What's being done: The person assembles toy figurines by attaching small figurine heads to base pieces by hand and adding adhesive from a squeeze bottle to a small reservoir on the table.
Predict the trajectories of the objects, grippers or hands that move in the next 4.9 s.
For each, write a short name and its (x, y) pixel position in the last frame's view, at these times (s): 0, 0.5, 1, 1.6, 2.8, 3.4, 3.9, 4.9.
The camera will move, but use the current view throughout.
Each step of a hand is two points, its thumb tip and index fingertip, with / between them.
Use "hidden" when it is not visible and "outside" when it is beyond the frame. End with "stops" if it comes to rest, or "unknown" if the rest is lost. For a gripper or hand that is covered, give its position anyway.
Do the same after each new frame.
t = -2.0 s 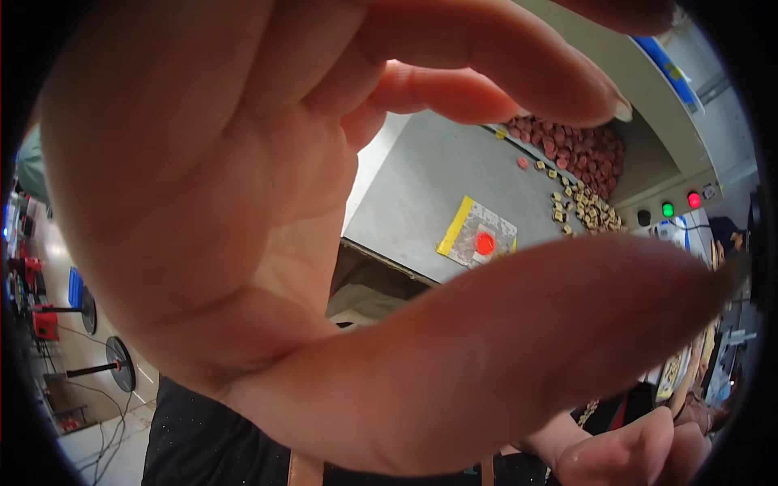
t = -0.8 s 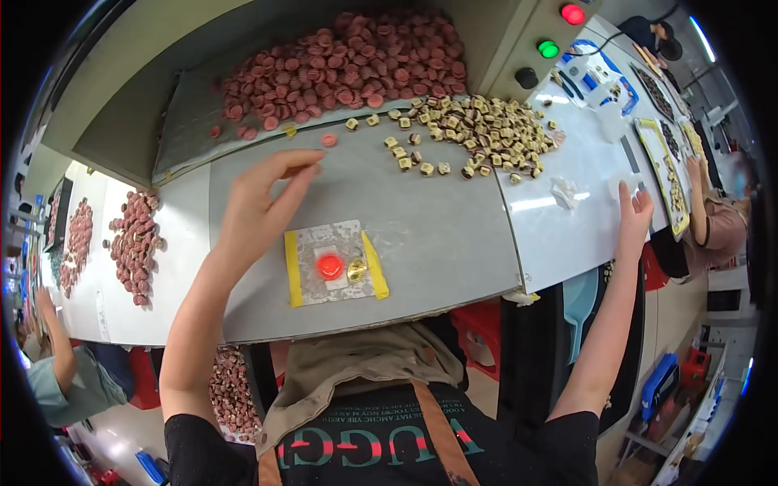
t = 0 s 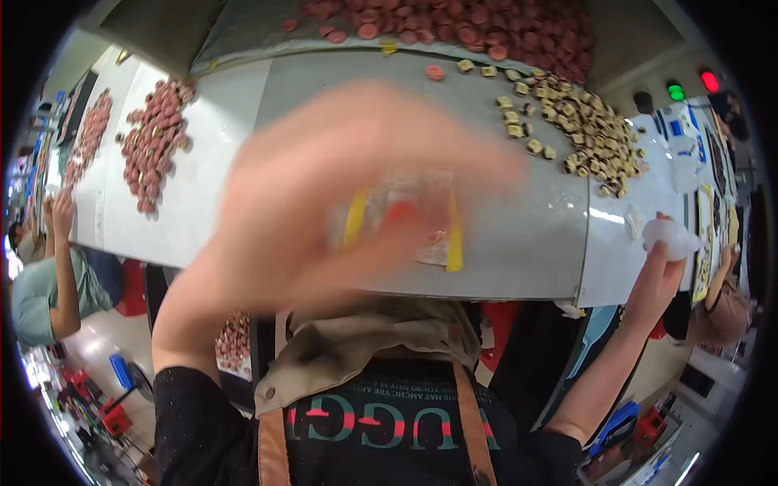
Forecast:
translucent squeeze bottle: (669, 239) (474, 246) (465, 241) (583, 249) (671, 241) stops
crumpled white tissue: (633, 222) (633, 222) (633, 222) (633, 222) (648, 173) (652, 175) stops
cream and brown figurine head: hidden hidden hidden hidden hidden hidden (501, 198) (441, 204)
left hand: (446, 143)/(488, 124) (396, 91)/(408, 78) (391, 95)/(395, 87) (379, 99)/(390, 84) (412, 53)/(415, 39) (415, 56)/(418, 42) (367, 43)/(370, 31) (295, 210)/(325, 178)
right hand: (663, 237)/(667, 221) (476, 278)/(498, 228) (469, 271)/(488, 227) (547, 265)/(568, 230) (646, 179)/(649, 171) (651, 159)/(650, 149) (509, 204)/(506, 184) (455, 216)/(459, 196)

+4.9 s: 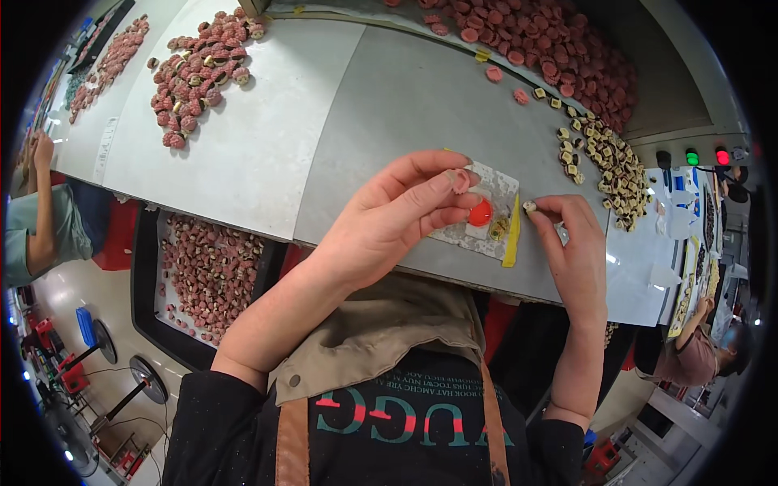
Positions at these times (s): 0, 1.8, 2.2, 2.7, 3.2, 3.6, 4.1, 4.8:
pink fluted base piece: (459, 181) (483, 208) (487, 229) (487, 225) hidden hidden hidden hidden
cream and brown figurine head: (529, 207) (493, 210) (496, 234) (495, 227) hidden hidden hidden hidden
cream and brown figurine head: hidden hidden hidden hidden hidden (569, 179) (541, 202) (547, 194)
left hand: (440, 175)/(463, 156) (469, 217)/(481, 195) (484, 247)/(490, 190) (481, 232)/(487, 190) (270, 47)/(281, 20) (466, 45)/(481, 27) (450, 27)/(458, 11) (438, 167)/(450, 149)
right hand: (539, 219)/(546, 204) (485, 224)/(494, 202) (491, 246)/(497, 217) (510, 245)/(513, 221) (591, 224)/(594, 212) (565, 185)/(577, 175) (530, 212)/(542, 200) (543, 208)/(550, 190)

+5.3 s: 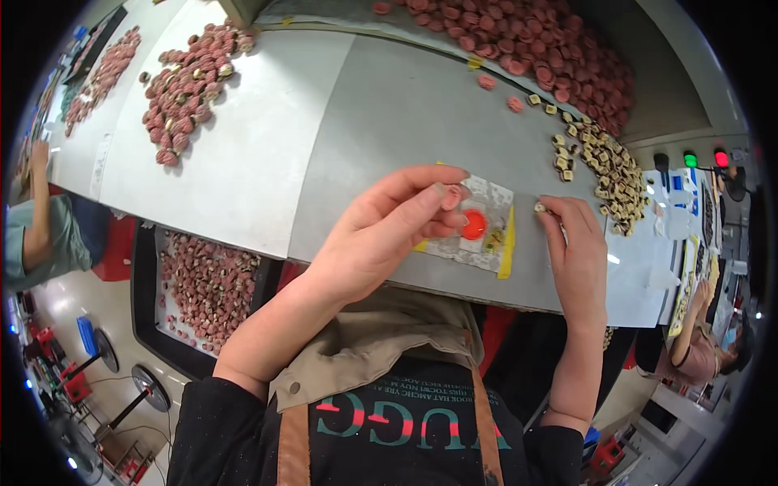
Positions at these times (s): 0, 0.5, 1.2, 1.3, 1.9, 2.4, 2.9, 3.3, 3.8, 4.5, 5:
pink fluted base piece: (450, 197) (452, 206) (463, 207) (468, 211) (472, 232) (426, 190) hidden hidden hidden hidden hidden
cream and brown figurine head: (540, 207) (475, 225) (495, 218) (479, 213) (484, 238) (434, 194) hidden hidden hidden hidden hidden
pink fluted base piece: (382, 7) (382, 7) (382, 7) (382, 7) (382, 7) (382, 7) (382, 7) (388, 4) (412, 53) (464, 203) (458, 196)
left hand: (428, 190)/(455, 169) (441, 209)/(456, 180) (447, 203)/(465, 187) (452, 206)/(468, 189) (469, 246)/(466, 191) (420, 207)/(424, 172) (292, 63)/(305, 42) (380, 18)/(384, 4) (404, 179)/(402, 161) (451, 204)/(468, 182) (439, 195)/(463, 171)
right hand: (544, 216)/(546, 200) (490, 234)/(486, 216) (495, 228)/(494, 207) (485, 224)/(487, 203) (467, 246)/(474, 212) (474, 283)/(492, 251) outside outside (584, 192)/(590, 173) (528, 201)/(528, 187) (537, 198)/(534, 175)

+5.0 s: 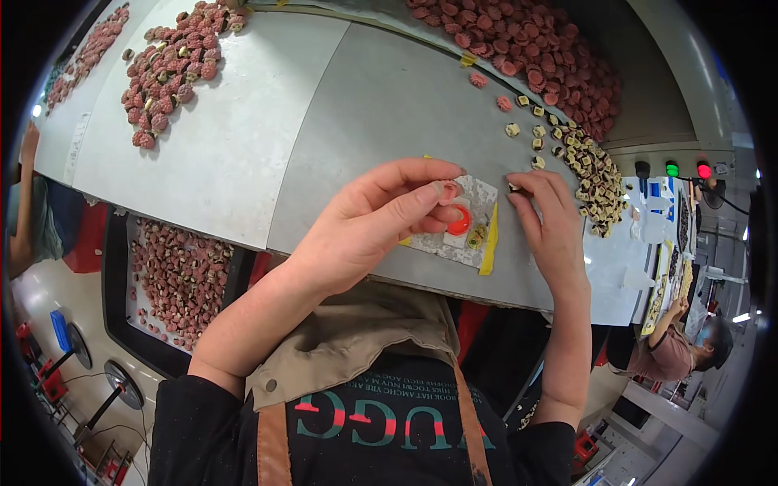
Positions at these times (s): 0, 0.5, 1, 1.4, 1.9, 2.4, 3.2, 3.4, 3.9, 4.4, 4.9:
pink fluted base piece: (449, 191) (440, 192) (432, 189) (437, 185) (451, 190) (458, 202) (457, 228) (447, 216) (243, 48) stops
cream and brown figurine head: (513, 187) (510, 187) (457, 223) (454, 218) (490, 211) (467, 207) (464, 231) (449, 220) (244, 55) stops
pink fluted base piece: (503, 103) (503, 103) (503, 103) (503, 103) (503, 103) (503, 103) (503, 103) (503, 103) (503, 103) (477, 137) (433, 193)
cream and brown figurine head: hidden hidden hidden hidden hidden hidden hidden hidden (535, 162) (521, 206) (524, 207)
left hand: (428, 189)/(452, 167) (429, 188)/(453, 169) (437, 195)/(456, 169) (427, 183)/(452, 167) (433, 184)/(455, 168) (443, 208)/(456, 181) (456, 247)/(461, 195) (433, 224)/(443, 181) (423, 93)/(442, 77) (429, 122)/(434, 111) (431, 199)/(436, 174)
right hand: (519, 198)/(518, 176) (522, 194)/(521, 179) (475, 235)/(475, 209) (472, 229)/(467, 208) (488, 225)/(488, 203) (459, 221)/(471, 198) (455, 240)/(462, 215) (467, 238)/(474, 208) (536, 175)/(539, 154) (519, 220)/(525, 201) (530, 218)/(530, 201)

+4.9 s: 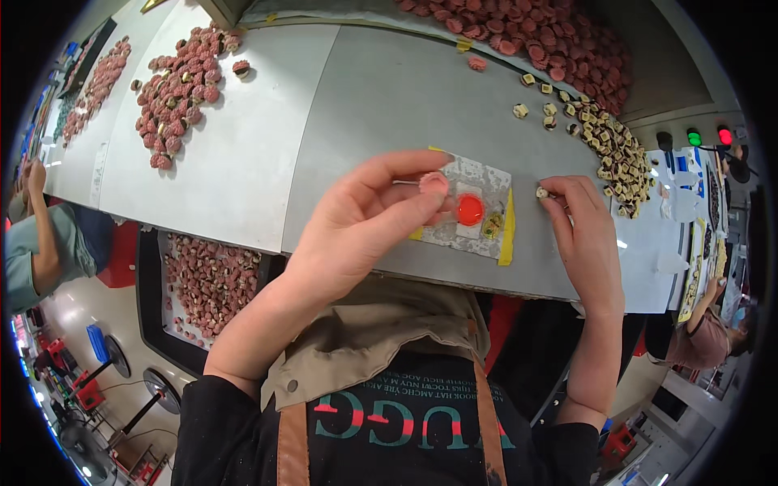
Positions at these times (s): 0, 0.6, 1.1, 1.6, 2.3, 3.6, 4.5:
pink fluted base piece: (434, 185) (434, 191) (434, 192) (440, 189) (453, 213) (224, 111) (224, 111)
cream and brown figurine head: (542, 192) (468, 211) (479, 203) (451, 194) (461, 219) hidden hidden
pink fluted base piece: (477, 63) (477, 63) (477, 63) (477, 63) (477, 63) (477, 63) (436, 176)
cream and brown figurine head: hidden hidden hidden hidden hidden (548, 128) (554, 169)
left hand: (433, 190)/(440, 165) (417, 184)/(442, 165) (416, 188)/(439, 168) (429, 198)/(444, 179) (453, 236)/(442, 165) (427, 69)/(434, 44) (421, 175)/(438, 149)
right hand: (550, 203)/(548, 186) (482, 224)/(477, 204) (489, 218)/(486, 198) (460, 210)/(458, 188) (453, 230)/(463, 196) (557, 142)/(559, 127) (567, 176)/(565, 161)

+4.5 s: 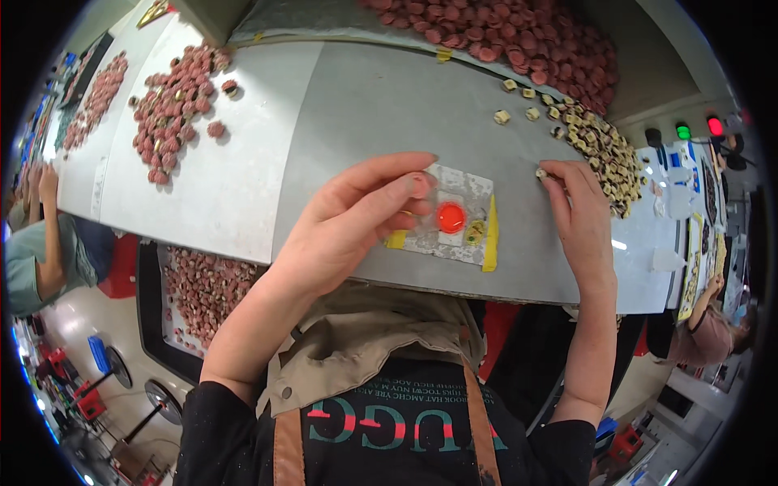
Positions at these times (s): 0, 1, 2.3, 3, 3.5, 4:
pink fluted base piece: (417, 185) (420, 193) (430, 198) (439, 223) (442, 226) hidden
cream and brown figurine head: (541, 174) (457, 217) (442, 202) (444, 228) (448, 230) (362, 171)
left hand: (402, 184)/(420, 159) (406, 198)/(428, 170) (418, 213)/(425, 182) (444, 243)/(430, 166) (445, 248)/(439, 179) (343, 178)/(353, 154)
right hand: (554, 180)/(552, 165) (471, 227)/(463, 206) (437, 221)/(444, 190) (455, 240)/(445, 207) (454, 237)/(450, 211) (521, 206)/(516, 184)

